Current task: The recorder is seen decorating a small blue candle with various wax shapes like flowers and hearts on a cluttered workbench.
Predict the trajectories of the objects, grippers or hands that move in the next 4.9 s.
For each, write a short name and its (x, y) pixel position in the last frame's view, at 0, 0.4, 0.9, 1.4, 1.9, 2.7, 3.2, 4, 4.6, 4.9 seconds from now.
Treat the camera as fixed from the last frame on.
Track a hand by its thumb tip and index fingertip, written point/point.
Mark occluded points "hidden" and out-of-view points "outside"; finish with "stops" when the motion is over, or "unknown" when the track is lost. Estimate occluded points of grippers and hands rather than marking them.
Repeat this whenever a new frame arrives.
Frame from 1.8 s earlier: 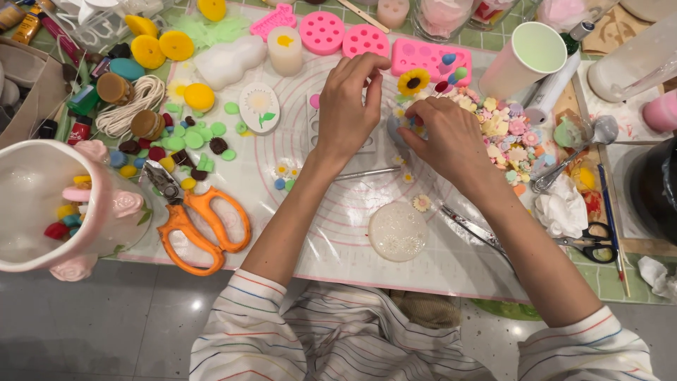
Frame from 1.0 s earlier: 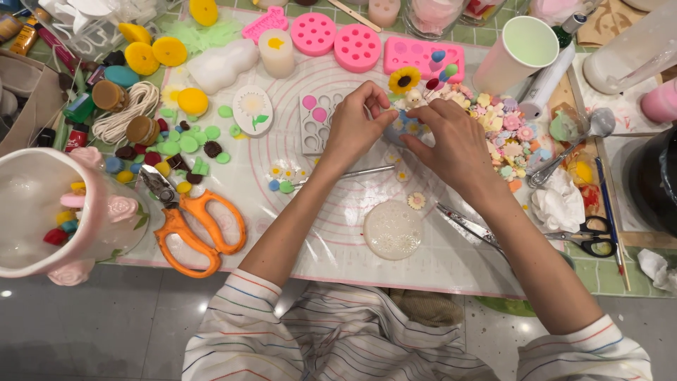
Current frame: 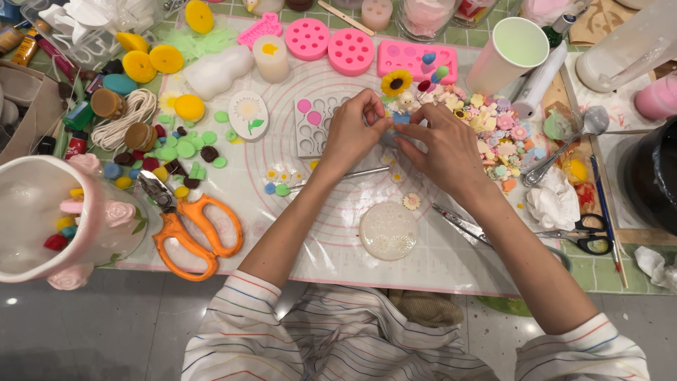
left hand: (390, 121)/(377, 117) (391, 121)/(378, 116) (395, 128)/(380, 117) (395, 128)/(380, 117) (393, 116)/(379, 112) (375, 114)/(390, 109) (374, 113)/(386, 108) (381, 119)/(386, 114) stops
right hand: (400, 143)/(397, 128) (400, 146)/(396, 129) (408, 144)/(408, 126) (408, 145)/(405, 129) (409, 144)/(405, 130) (409, 144)/(408, 126) (424, 145)/(425, 127) (414, 145)/(415, 128) stops

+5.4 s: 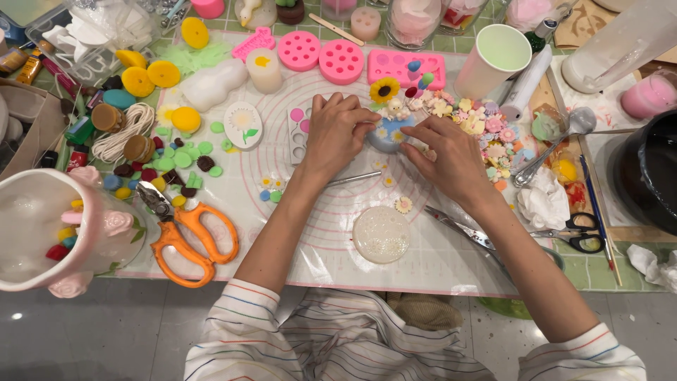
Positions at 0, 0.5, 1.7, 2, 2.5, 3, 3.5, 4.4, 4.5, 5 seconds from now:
right hand: (404, 150)/(404, 132) (416, 147)/(415, 131) (418, 152)/(421, 145) (415, 156)/(419, 154) (413, 149)/(417, 140) (447, 153)/(445, 142) (457, 163)/(455, 153) (446, 165)/(447, 156) (446, 165)/(448, 155) (444, 166)/(442, 154)

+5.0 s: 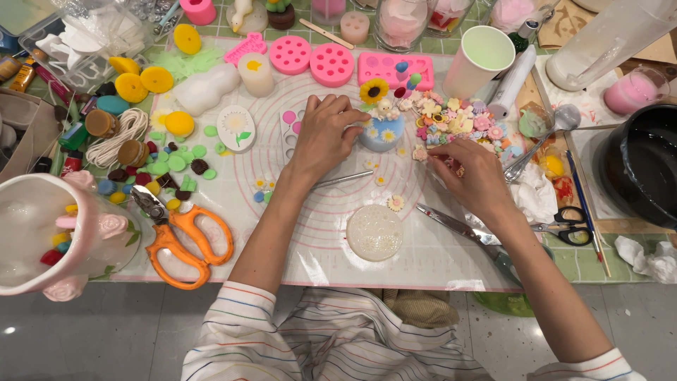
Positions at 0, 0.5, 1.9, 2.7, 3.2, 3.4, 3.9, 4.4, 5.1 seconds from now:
wax-coated metal spoon: (567, 117) (567, 117) (567, 117) (567, 117) (579, 115) (585, 120) outside outside (661, 138)
small cream wax daisy: hidden hidden (538, 178) (640, 225) (616, 224) (615, 220) (616, 217) (611, 220) (618, 219)
left hand: (360, 132)/(368, 119) (359, 130)/(365, 118) (527, 173)/(523, 184) (556, 150)/(556, 142) (580, 143)/(582, 116) (597, 127)/(598, 126) outside outside outside
right hand: (434, 163)/(432, 151) (433, 163)/(432, 153) (537, 190)/(529, 162) (655, 233)/(637, 219) (632, 232)/(611, 220) (630, 229)/(611, 219) (627, 227)/(615, 213) (623, 229)/(611, 216) (629, 229)/(617, 215)

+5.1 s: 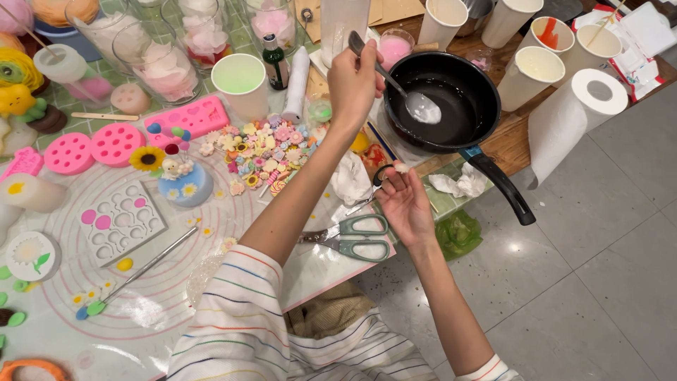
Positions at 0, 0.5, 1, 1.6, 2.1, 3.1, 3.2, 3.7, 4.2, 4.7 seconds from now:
wax-coated metal spoon: (397, 87) (364, 97) (357, 111) (357, 108) (317, 79) (328, 114) stops
small cream wax daisy: (401, 167) (403, 163) (399, 163) (397, 164) (403, 166) (251, 143) (211, 149) hidden hidden hidden
left hand: (372, 41)/(381, 63) (330, 41)/(343, 69) (332, 52)/(341, 83) (337, 52)/(345, 82) (269, 55)/(288, 68) (278, 134)/(279, 129) (232, 144)/(237, 139) (33, 196)/(38, 182) (36, 190)/(42, 177) (52, 190)/(59, 180)
right hand: (413, 171)/(398, 165) (416, 168)/(404, 167) (410, 169)/(400, 168) (409, 169)/(395, 164) (414, 168)/(401, 164) (262, 143)/(247, 134) (220, 149)/(208, 141) (133, 200)/(124, 182) (152, 188)/(147, 177) (157, 185)/(154, 177)

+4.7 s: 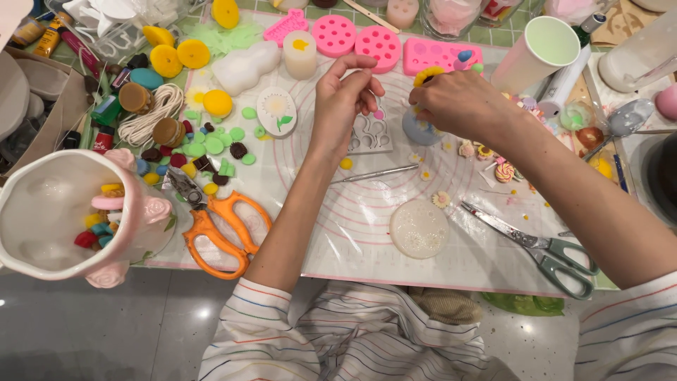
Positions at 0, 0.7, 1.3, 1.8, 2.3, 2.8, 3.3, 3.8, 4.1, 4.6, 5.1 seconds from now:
small blue decorated candle: (421, 127) (426, 127) (427, 127) (427, 127) (429, 127) (431, 127) (435, 127) (444, 133) (500, 136) stops
small cream wax daisy: hidden (442, 129) hidden hidden hidden (440, 130) (439, 131) (445, 137) (472, 161) (651, 215) (652, 223)
left hand: (366, 70)/(374, 64) (403, 127)/(424, 109) (403, 127)/(424, 111) (403, 126)/(423, 111) (405, 126)/(423, 111) (403, 128)/(424, 109) (405, 128)/(426, 110) (408, 127)/(427, 101) (415, 137)/(426, 112) (594, 159)/(592, 153) (592, 168)/(584, 150)
right hand: (425, 114)/(425, 105) (452, 135)/(444, 119) (446, 140)/(435, 122) (442, 142)/(431, 123) (439, 142)/(427, 125) (440, 146)/(441, 122) (440, 143)/(439, 124) (446, 149)/(447, 129) (471, 177)/(477, 159) (654, 229)/(635, 203) (667, 233)/(648, 210)

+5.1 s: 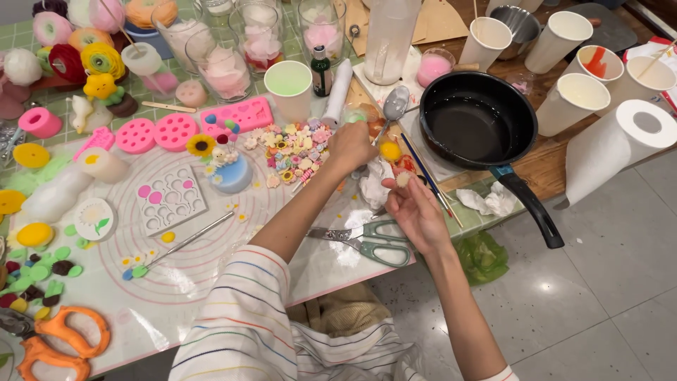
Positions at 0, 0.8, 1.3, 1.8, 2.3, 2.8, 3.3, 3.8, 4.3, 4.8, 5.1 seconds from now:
wax-coated metal spoon: (384, 127) (429, 78) (437, 101) (414, 88) (390, 90) (367, 106) (367, 102) (368, 92) (358, 99) (367, 120) (353, 122)
small cream wax daisy: (403, 180) (409, 167) (414, 168) (418, 163) (421, 155) (416, 150) (414, 149) (415, 147) (414, 149) (398, 148) (365, 142)
left hand: (373, 152)/(363, 140) (416, 48)/(421, 55) (433, 64)/(431, 75) (390, 48)/(397, 65) (352, 46)/(364, 65) (335, 54)/(346, 78) (345, 46)/(352, 71) (337, 39)/(348, 62) (335, 93)/(342, 96) (364, 130)/(358, 124) (346, 142)/(346, 138)
right hand: (414, 183)/(397, 171) (421, 169)/(412, 175) (426, 170)/(412, 170) (432, 163)/(413, 163) (434, 157)/(415, 149) (430, 152)/(411, 155) (428, 150)/(413, 155) (429, 150)/(412, 153) (428, 153)/(411, 143) (413, 148)/(393, 148) (381, 141)/(367, 146)

